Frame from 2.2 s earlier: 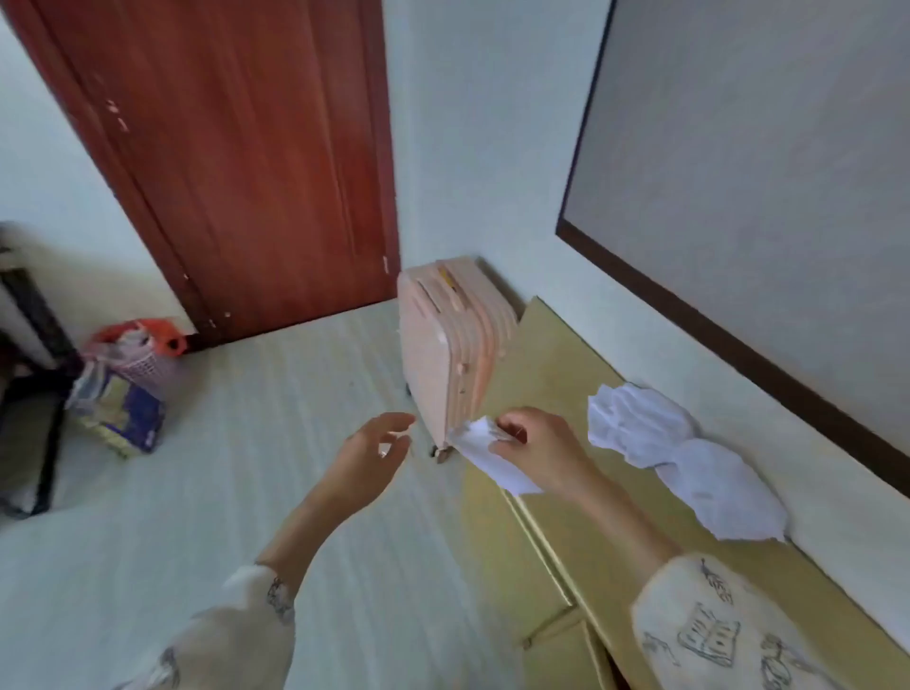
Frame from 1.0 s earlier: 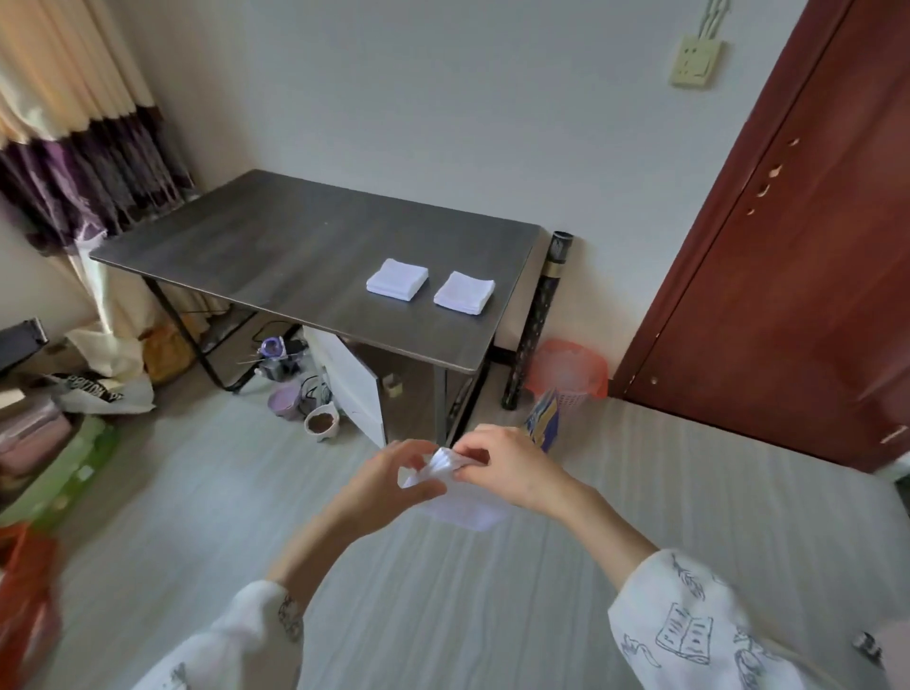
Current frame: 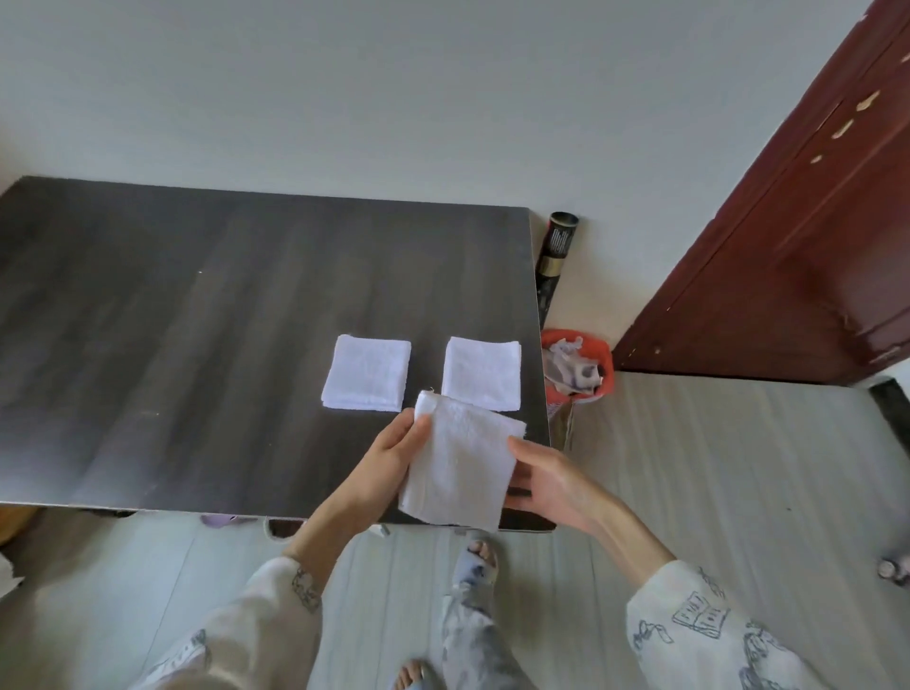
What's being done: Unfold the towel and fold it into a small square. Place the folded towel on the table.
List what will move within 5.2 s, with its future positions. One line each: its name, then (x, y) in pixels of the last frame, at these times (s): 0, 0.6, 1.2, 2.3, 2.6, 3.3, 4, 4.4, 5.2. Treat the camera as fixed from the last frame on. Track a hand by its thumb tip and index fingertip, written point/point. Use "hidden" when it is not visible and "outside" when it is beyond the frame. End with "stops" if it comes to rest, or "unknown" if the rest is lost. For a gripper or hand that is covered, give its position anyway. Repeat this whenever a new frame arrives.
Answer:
small white towel: (461, 462) (485, 369) (485, 369) (487, 361) (487, 361) hidden hidden hidden hidden
left hand: (430, 412)/(452, 419) (454, 338)/(453, 355) (455, 341)/(447, 347) (489, 335)/(487, 328) (621, 441)/(630, 436) outside outside outside outside
right hand: (496, 441)/(479, 446) (519, 344)/(517, 361) (516, 345)/(515, 358) (565, 372)/(566, 379) (707, 505)/(696, 502) outside unknown

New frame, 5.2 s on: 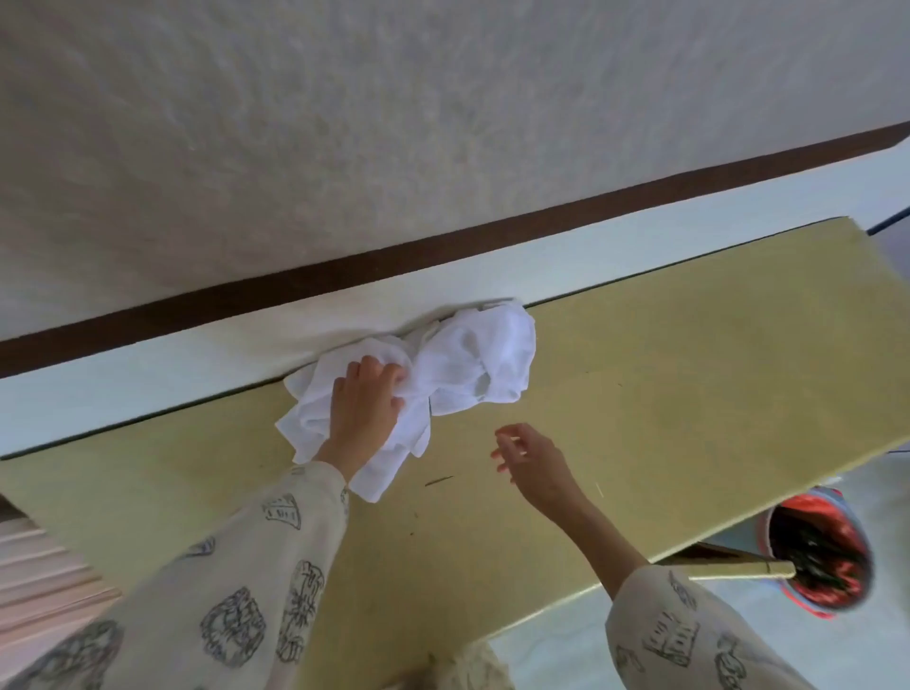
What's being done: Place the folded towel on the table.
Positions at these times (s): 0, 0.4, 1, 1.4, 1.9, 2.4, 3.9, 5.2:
small white towel: (391, 384) (424, 371) (798, 449) outside outside outside (764, 380) (707, 390)
left hand: (398, 392)/(396, 369) (408, 320)/(408, 321) (753, 358)/(810, 363) outside outside outside/(897, 265) (700, 422)/(693, 422) (634, 354)/(627, 350)
right hand: (500, 437)/(491, 438) (451, 416)/(471, 375) (847, 385)/(859, 399) outside outside outside (852, 405)/(832, 405) (763, 350)/(762, 355)

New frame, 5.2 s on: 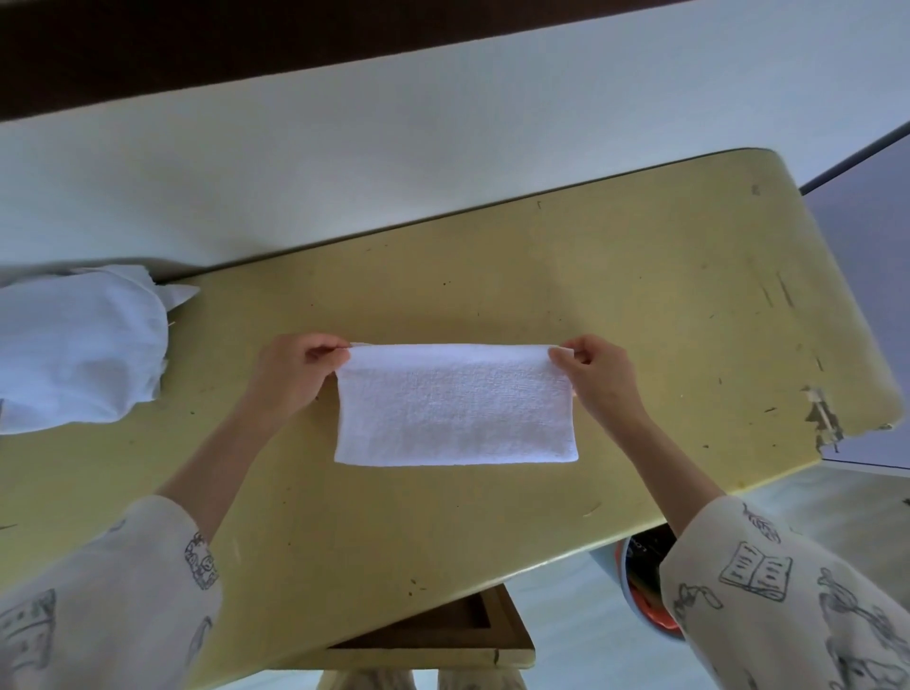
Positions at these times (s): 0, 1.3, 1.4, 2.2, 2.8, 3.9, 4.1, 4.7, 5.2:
left hand: (344, 349)/(348, 340) (354, 351)/(358, 346) (353, 352)/(358, 345) (335, 360)/(345, 364) (344, 353)/(349, 355) (353, 342)/(348, 345) (357, 339)/(346, 344) (436, 417)/(434, 378) (436, 417)/(434, 370)
right hand: (555, 348)/(554, 354) (555, 349)/(557, 353) (556, 349)/(557, 353) (564, 362)/(559, 369) (562, 347)/(562, 360) (563, 354)/(563, 364) (563, 354)/(565, 364) (572, 346)/(566, 351) (575, 346)/(573, 348)

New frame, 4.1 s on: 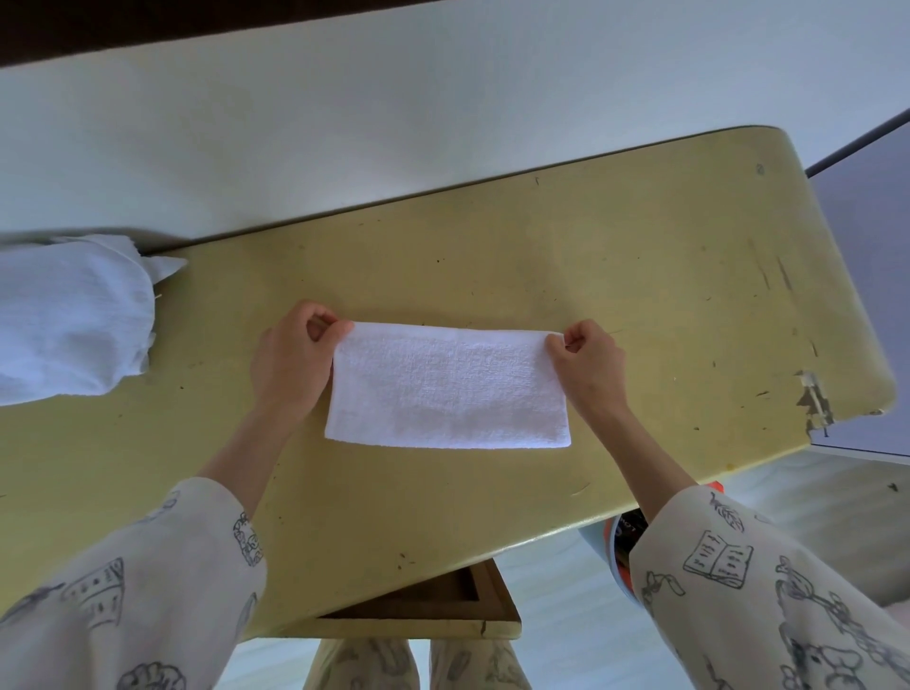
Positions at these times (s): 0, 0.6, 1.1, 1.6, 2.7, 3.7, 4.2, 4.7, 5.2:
small white towel: (448, 387) (453, 388) (452, 387) (447, 388) (441, 390) (511, 391) stops
left hand: (349, 316)/(338, 321) (428, 396)/(427, 357) (428, 396)/(427, 348) (425, 394)/(424, 346) (370, 379)/(354, 372) (548, 353)/(534, 354) (497, 388)/(506, 373) (511, 434)/(509, 387) (516, 434)/(513, 387)
right hand: (558, 335)/(558, 345) (567, 327)/(561, 332) (570, 326)/(567, 329) (465, 395)/(490, 346) (465, 397)/(493, 342) (565, 390)/(545, 388) (562, 373)/(553, 372) (559, 377)/(565, 386) (569, 413)/(564, 405)

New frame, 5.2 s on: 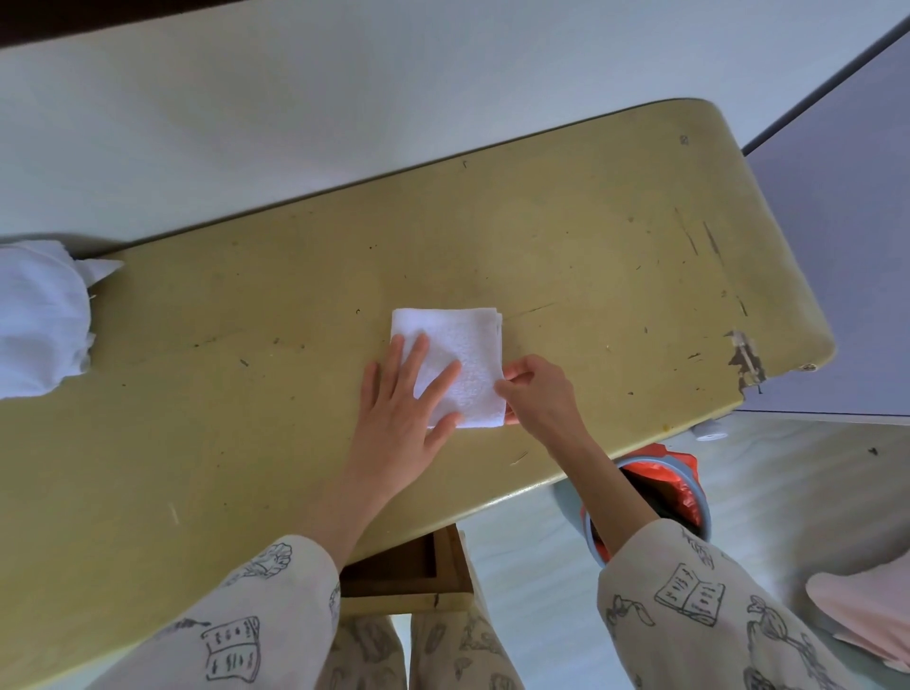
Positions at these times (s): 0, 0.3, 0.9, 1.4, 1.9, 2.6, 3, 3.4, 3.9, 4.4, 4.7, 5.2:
small white towel: (449, 366) (450, 366) (452, 367) (445, 366) (446, 367) (448, 401) (447, 408) (447, 408) (445, 415) (435, 451) (388, 410) outside
left hand: (452, 409)/(450, 365) (440, 394)/(445, 355) (440, 393)/(440, 343) (429, 375)/(418, 322) (430, 377)/(417, 325) (415, 344)/(436, 324) (427, 344)/(429, 344) (429, 338)/(426, 346) (426, 340)/(422, 343) (396, 381)/(395, 383) (295, 376)/(305, 366) outside
right hand: (503, 386)/(499, 378) (493, 359)/(499, 370) (504, 328)/(502, 334) (461, 360)/(476, 325) (455, 362)/(476, 325) (516, 371)/(517, 361) (519, 369)/(516, 368) (522, 372)/(517, 359) (454, 357)/(472, 349) (435, 392)/(440, 380) (376, 377)/(396, 376) outside

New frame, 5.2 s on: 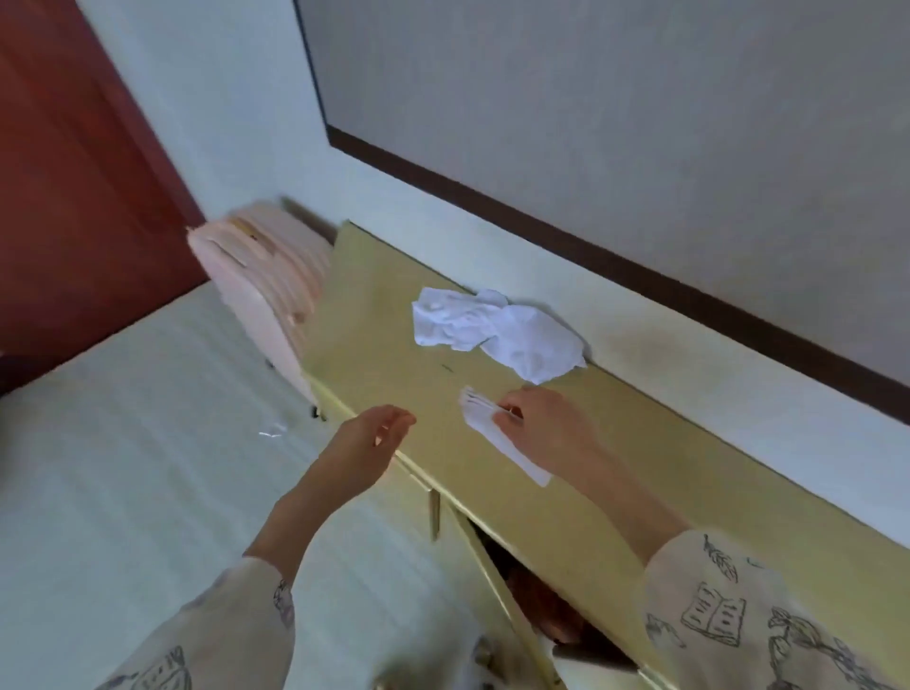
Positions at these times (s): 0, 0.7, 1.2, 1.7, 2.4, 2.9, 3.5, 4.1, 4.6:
small white towel: (500, 434) outside outside outside outside outside outside outside outside
left hand: (406, 419)/(414, 419) outside unknown
right hand: (499, 407)/(511, 422) outside outside unknown

